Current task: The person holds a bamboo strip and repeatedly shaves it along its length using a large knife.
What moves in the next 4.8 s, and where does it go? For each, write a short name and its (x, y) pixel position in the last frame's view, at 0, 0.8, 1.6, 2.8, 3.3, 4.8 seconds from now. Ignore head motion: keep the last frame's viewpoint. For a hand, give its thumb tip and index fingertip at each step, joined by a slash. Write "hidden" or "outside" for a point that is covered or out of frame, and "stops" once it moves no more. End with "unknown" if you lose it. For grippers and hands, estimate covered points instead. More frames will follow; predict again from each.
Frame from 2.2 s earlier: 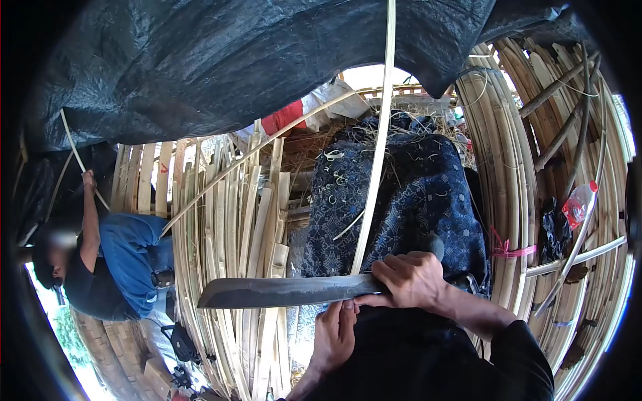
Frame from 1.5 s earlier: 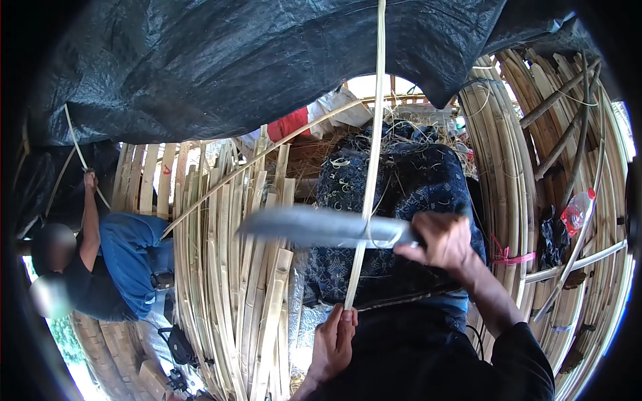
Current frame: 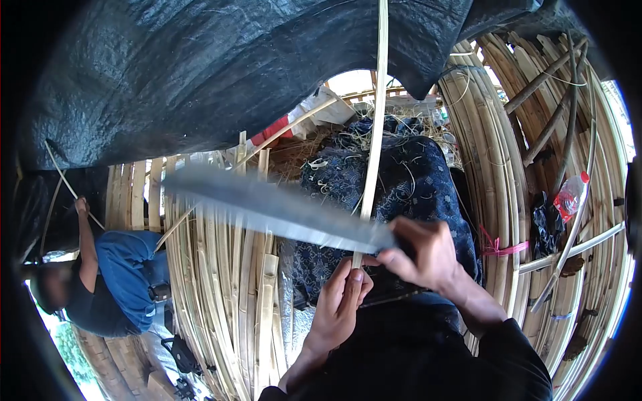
large machete knife: (301, 219) (317, 264) (305, 222) (311, 270) (323, 248) (401, 104)
thin pointed bamboo strip: (376, 155) (354, 163) (360, 155) (362, 151) (366, 150) (354, 167)
left hand: (360, 271)/(374, 269) (344, 296)/(353, 302) (345, 295)/(357, 300) (342, 297)/(347, 303) (339, 302)/(345, 312) (334, 309)/(340, 314)
right hand: (374, 257)/(394, 236) (368, 280)/(403, 248) (370, 258)/(391, 244) (352, 283)/(382, 252) (373, 251)/(404, 223) (434, 175)/(436, 186)

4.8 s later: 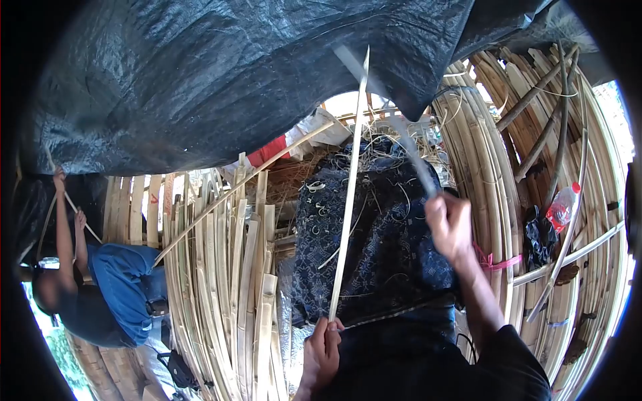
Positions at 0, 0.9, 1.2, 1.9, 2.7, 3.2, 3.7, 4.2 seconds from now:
large machete knife: (396, 130) (316, 319) (353, 140) (410, 121) (299, 251) (313, 273) (304, 224) (328, 156)
thin pointed bamboo strip: (351, 190) (368, 174) (372, 179) (376, 191) (357, 164) (349, 158) (343, 175) (342, 213)
left hand: (333, 326)/(338, 331) (343, 319)/(347, 328) (341, 324)/(346, 335) (341, 316)/(353, 327) (350, 268)/(360, 268) (340, 283)/(344, 287) (333, 304)/(342, 316) (329, 327)/(341, 332)
right hand: (427, 198)/(429, 207) (354, 314)/(383, 282) (398, 195)/(423, 194) (373, 209)/(378, 221) (358, 275)/(384, 248) (354, 280)/(384, 243) (360, 243)/(393, 216) (390, 205)/(410, 192)

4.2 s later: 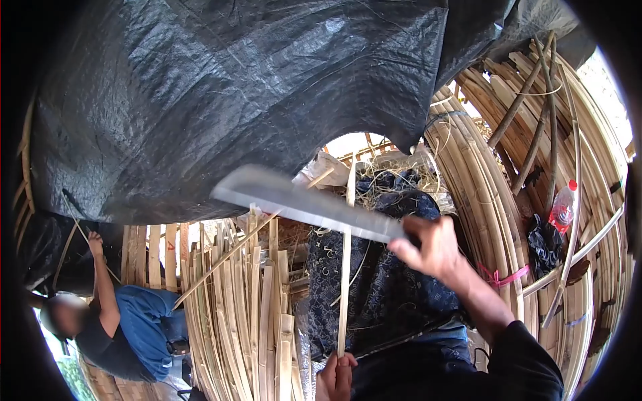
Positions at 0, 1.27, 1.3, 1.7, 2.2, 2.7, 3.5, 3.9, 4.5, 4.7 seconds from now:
large machete knife: (326, 209) (386, 153) (390, 153) (429, 149) (391, 156) (313, 298) (330, 266) (332, 297) (337, 212) (335, 283)
thin pointed bamboo strip: (346, 256) (371, 263) (373, 261) (396, 243) (372, 234) (376, 223) (370, 233) (365, 230) (360, 239) (361, 236)
left hand: (341, 357)/(353, 361) (356, 358)/(362, 361) (355, 358)/(362, 361) (359, 355)/(371, 361) (360, 347)/(369, 363) (362, 339)/(370, 350) (357, 345)/(362, 358) (356, 346)/(363, 359) (350, 349)/(360, 363) (352, 343)/(361, 356)
right hand: (384, 246)/(403, 230) (414, 229)/(403, 238) (409, 231)/(400, 236) (403, 227)/(393, 231) (431, 251)/(412, 267) (371, 315)/(393, 291) (377, 291)/(404, 268) (377, 294)/(405, 272) (385, 259)/(411, 245) (379, 293)/(407, 273)

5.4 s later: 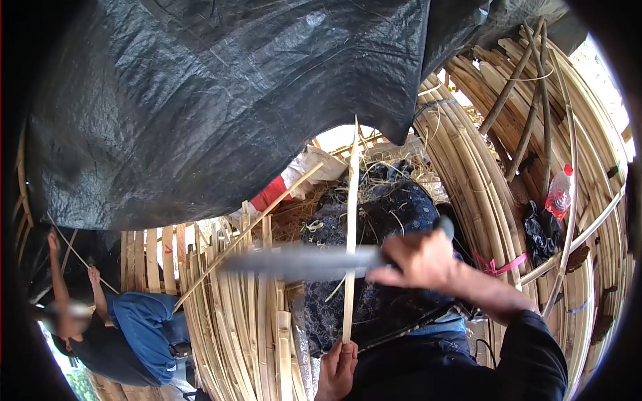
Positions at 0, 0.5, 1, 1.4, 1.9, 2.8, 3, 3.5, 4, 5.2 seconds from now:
large machete knife: (326, 262) (319, 252) (330, 235) (339, 173) (319, 310) (325, 306) (317, 302) (317, 278) (321, 275) (328, 285)
thin pointed bamboo strip: (351, 233) (351, 232) (360, 242) (360, 249) (337, 222) (340, 216) (329, 217) (342, 220) (345, 225) (348, 226)
left hand: (341, 343)/(352, 357) (343, 343)/(352, 357) (347, 348)/(356, 361) (346, 353)/(353, 366) (343, 331)/(354, 344) (344, 329)/(352, 342) (342, 327)/(352, 339) (346, 327)/(356, 341) (349, 333)/(358, 346) (343, 340)/(353, 356)
right hand: (373, 273)/(400, 250) (368, 274)/(396, 252) (372, 265)/(401, 243) (382, 228)/(412, 211) (367, 314)/(391, 289) (369, 305)/(393, 275) (362, 310)/(384, 281) (362, 298)/(387, 272) (365, 289)/(391, 263) (372, 277)/(397, 251)

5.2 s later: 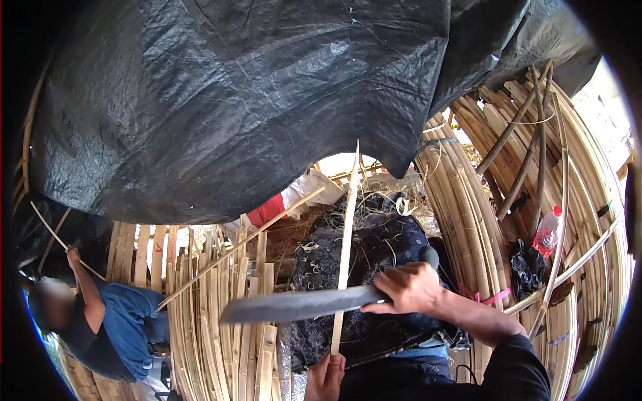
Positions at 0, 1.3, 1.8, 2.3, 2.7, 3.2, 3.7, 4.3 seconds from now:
large machete knife: (323, 303) (449, 143) (445, 159) (421, 176) (386, 213) (387, 216) (385, 215) (382, 214)
thin pointed bamboo strip: (346, 251) (386, 258) (396, 262) (335, 229) (305, 214) (307, 213) (303, 241) (293, 232)
left hand: (332, 356)/(339, 372) (351, 363)/(355, 380) (347, 368)/(355, 386) (326, 329)/(343, 341) (310, 284)/(319, 273) (310, 276)/(320, 273) (306, 256)/(318, 257) (295, 210)/(306, 213)
right hand: (366, 299)/(390, 277) (411, 202)/(400, 211) (425, 207)/(405, 214) (398, 229)/(380, 231) (386, 230)/(370, 243) stops

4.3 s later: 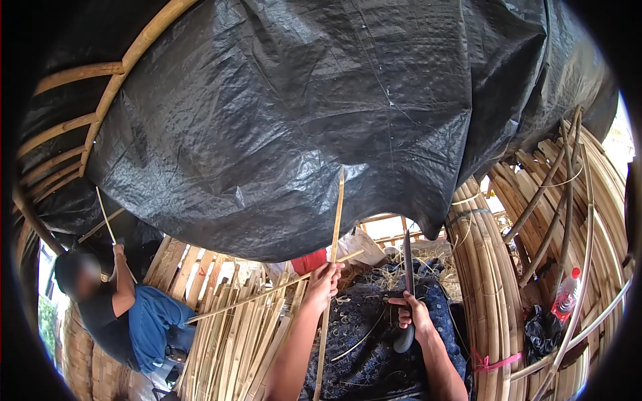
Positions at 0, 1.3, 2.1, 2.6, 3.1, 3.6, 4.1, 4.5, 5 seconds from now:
large machete knife: (408, 276) (418, 246) (451, 238) (430, 258) (330, 369) (348, 358) (343, 365) (345, 372) (365, 325)
thin pointed bamboo strip: (329, 281) (384, 279) (402, 301) (413, 293) (414, 297) (412, 293) stops
left hand: (334, 263)/(343, 267) (358, 335)/(378, 350) (323, 399)/(329, 396) (327, 390)/(332, 392) (356, 400)/(358, 387) (360, 386)/(364, 379) (360, 382)/(362, 380) (364, 380)/(364, 382) (363, 384)/(364, 387)
right hand: (407, 292)/(391, 303) (379, 300)/(371, 293) (424, 254)/(417, 253) (419, 312)/(415, 289) (360, 392)/(386, 382) (376, 380)/(403, 373) (371, 386)/(399, 376) (374, 382)/(401, 372) (389, 358)/(416, 350)

